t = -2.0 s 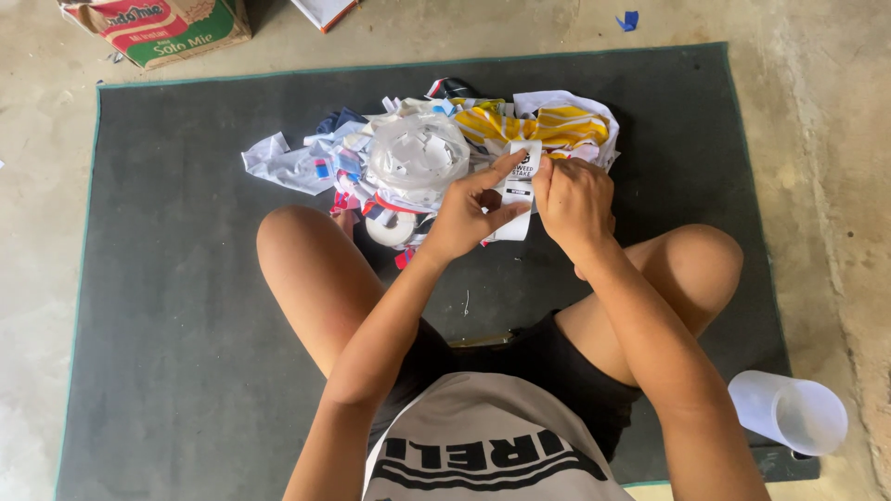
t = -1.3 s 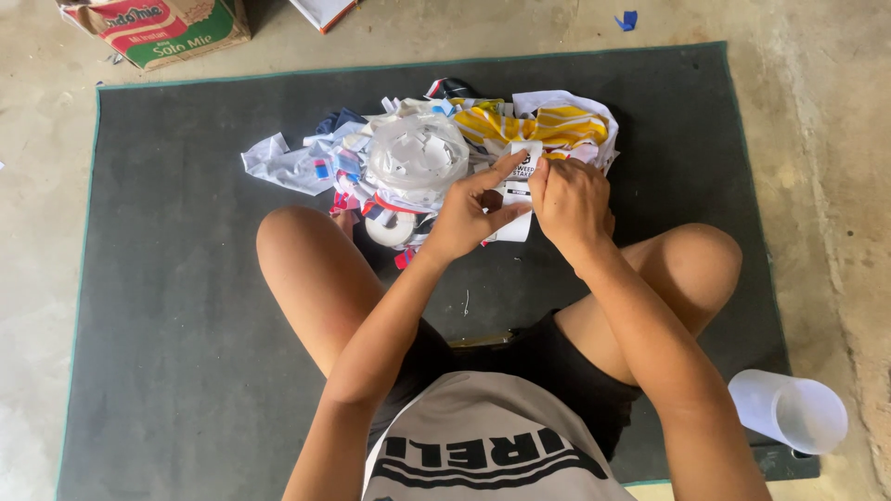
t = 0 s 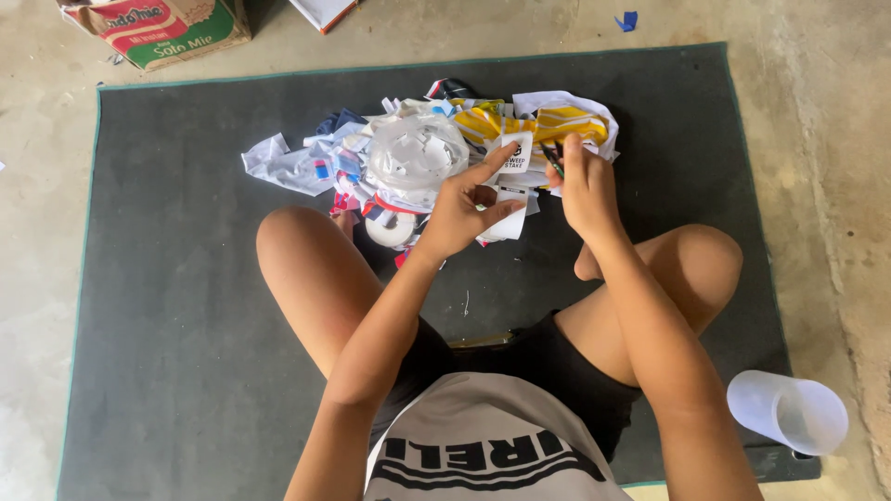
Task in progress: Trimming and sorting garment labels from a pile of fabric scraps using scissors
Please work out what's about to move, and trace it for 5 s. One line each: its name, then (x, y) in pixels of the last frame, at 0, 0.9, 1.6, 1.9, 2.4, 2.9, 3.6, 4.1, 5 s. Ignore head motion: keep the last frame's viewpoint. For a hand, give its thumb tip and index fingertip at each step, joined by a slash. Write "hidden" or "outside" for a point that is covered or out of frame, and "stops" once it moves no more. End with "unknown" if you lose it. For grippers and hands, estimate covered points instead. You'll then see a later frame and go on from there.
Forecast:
black thread snips with red handles: (554, 161) (588, 153) (578, 156) (576, 153) (544, 156) (523, 164) (541, 192) (532, 205) (546, 190)
white printed label ribbon: (514, 156) (540, 145) (532, 152) (534, 149) (512, 166) (492, 172) (505, 183) (498, 188) (514, 197)
cut white garment label: (507, 217) (450, 143) (408, 141) hidden hidden hidden hidden hidden hidden
left hand: (519, 206)/(513, 146) (459, 157)/(446, 137) (419, 146)/(401, 143) (479, 151)/(468, 127) (514, 201)/(510, 141) (503, 182)/(502, 147) (517, 204)/(508, 139) (510, 203)/(505, 131) (519, 215)/(527, 150)
right hand: (572, 135)/(552, 180) (554, 146)/(560, 147) (549, 154)/(556, 161) (547, 152)/(554, 157) (518, 161)/(527, 168) (493, 174)/(510, 188) (516, 209)/(524, 212) (509, 224)/(518, 225) (565, 158)/(567, 187)

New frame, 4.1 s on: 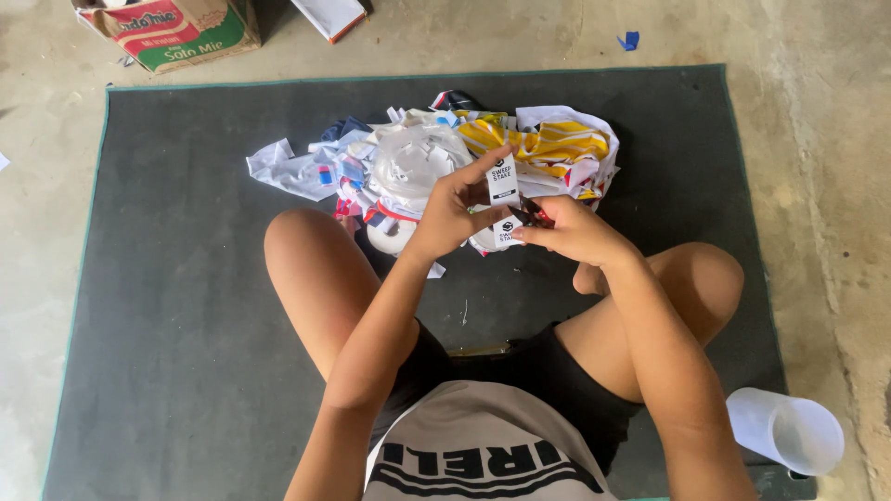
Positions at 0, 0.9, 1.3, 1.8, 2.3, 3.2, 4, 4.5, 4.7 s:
black thread snips with red handles: (536, 216) (550, 201) (543, 199) stops
white printed label ribbon: (504, 198) (520, 206) stops
left hand: (515, 213)/(513, 142) (525, 224)/(535, 161) (526, 229)/(537, 174) (529, 230)/(541, 168) stops
right hand: (513, 233)/(523, 235) (570, 170)/(571, 198) (562, 177)/(561, 202) stops

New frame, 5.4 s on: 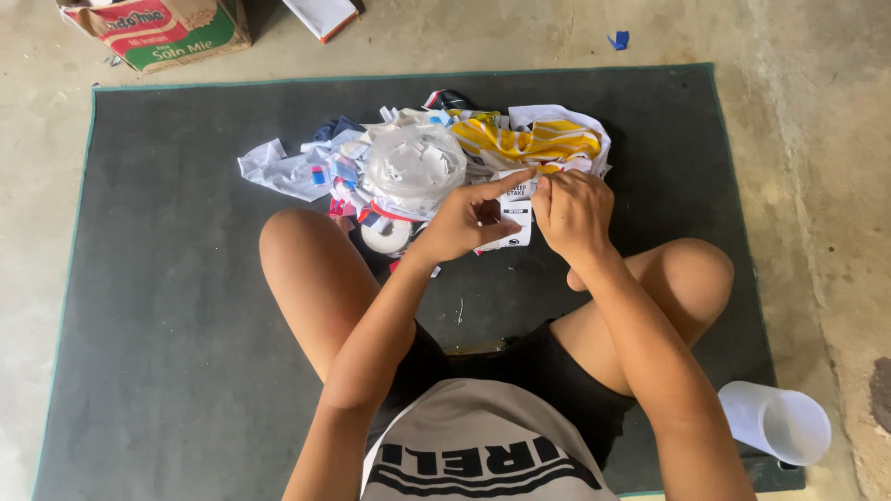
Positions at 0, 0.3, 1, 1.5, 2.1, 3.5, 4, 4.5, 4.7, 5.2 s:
black thread snips with red handles: hidden hidden hidden hidden hidden (557, 177) (588, 160) (580, 167) (581, 166) (565, 168)
white printed label ribbon: (515, 207) (516, 209) (516, 210) (516, 211) (515, 212) (517, 189) (531, 170) (525, 176) stops
cut white garment label: hidden hidden hidden hidden hidden (509, 227) (409, 149) hidden hidden hidden
left hand: (519, 228)/(530, 172) (519, 231)/(532, 172) (520, 233)/(533, 176) (519, 234)/(532, 175) (520, 234)/(533, 177) (517, 230)/(529, 171) (422, 153)/(410, 140) (417, 163)/(389, 154) (479, 176)/(456, 137) (515, 218)/(501, 155)
right hand: (545, 178)/(548, 200) (546, 178)/(550, 200) (543, 181)/(549, 203) (543, 181)/(547, 202) (542, 180)/(545, 202) (522, 185)/(527, 178) (552, 160)/(558, 154) (546, 167)/(553, 160) (549, 164)/(553, 158) (537, 169)/(538, 161)

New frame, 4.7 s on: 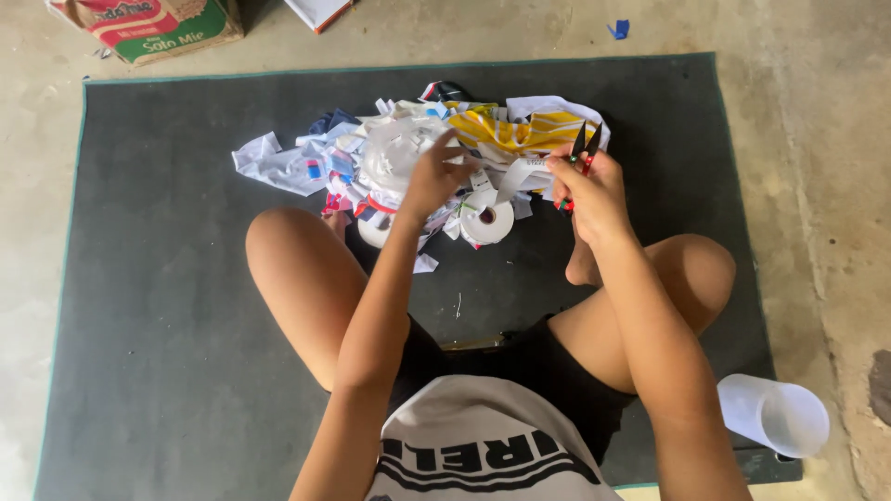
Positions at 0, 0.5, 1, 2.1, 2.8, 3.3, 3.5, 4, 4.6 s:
black thread snips with red handles: (581, 159) (565, 161) (539, 177) (528, 193) (541, 187) (535, 180) stops
white printed label ribbon: (523, 168) (522, 171) (499, 174) (487, 167) (500, 185) (503, 190) (506, 190) stops
left hand: (477, 170)/(454, 130) (513, 213)/(499, 148) (499, 199)/(498, 147) (492, 182)/(477, 119) (499, 197)/(503, 148) (503, 201)/(510, 150) (505, 203)/(513, 150) stops
right hand: (548, 157)/(552, 151) (536, 162)/(537, 154) (513, 190)/(513, 182) (505, 209)/(502, 201) (543, 153)/(553, 173) (552, 153)/(554, 179) (548, 155)/(551, 179) stops

